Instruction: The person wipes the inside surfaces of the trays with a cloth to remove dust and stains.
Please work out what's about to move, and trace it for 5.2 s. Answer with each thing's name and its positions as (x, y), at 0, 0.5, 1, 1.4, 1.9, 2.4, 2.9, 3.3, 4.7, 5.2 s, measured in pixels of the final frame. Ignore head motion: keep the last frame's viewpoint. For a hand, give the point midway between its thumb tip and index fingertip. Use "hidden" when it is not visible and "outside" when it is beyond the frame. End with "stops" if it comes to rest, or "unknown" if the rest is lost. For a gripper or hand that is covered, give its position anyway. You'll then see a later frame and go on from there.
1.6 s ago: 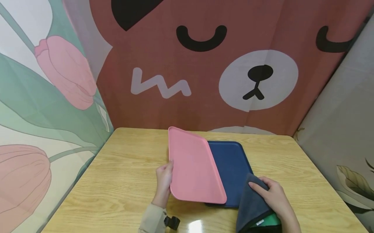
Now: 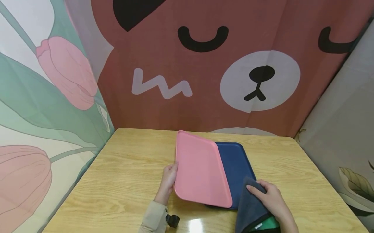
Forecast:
pink plastic tray: (201, 170) (205, 171) (207, 171) (208, 172) (208, 171) (210, 171) (213, 170) (216, 169) (224, 168) (226, 168)
gray and green cloth: (255, 209) (253, 209) (252, 210) (252, 210) (251, 210) (251, 211) (250, 211) stops
left hand: (181, 165) (184, 167) (186, 167) (186, 165) (186, 164) (189, 164) (193, 163) (195, 162) (200, 161) (202, 162)
right hand: (250, 185) (248, 186) (247, 186) (247, 187) (247, 188) (245, 189) (245, 189) (244, 189) (243, 191) (242, 192)

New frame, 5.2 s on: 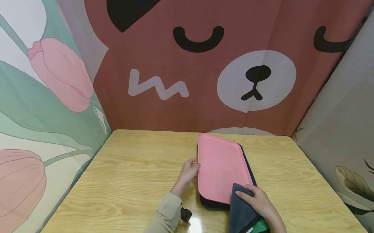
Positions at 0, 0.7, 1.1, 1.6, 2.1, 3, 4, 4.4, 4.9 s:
gray and green cloth: (245, 213) (244, 213) (244, 214) (244, 214) (243, 215) (237, 215) (212, 217) (198, 215) (185, 206)
left hand: (200, 163) (201, 165) (201, 167) (201, 171) (203, 174) (205, 183) (183, 172) (175, 169) (175, 171)
right hand: (239, 192) (238, 193) (238, 194) (237, 194) (236, 195) (230, 196) (206, 197) (193, 194) (184, 184)

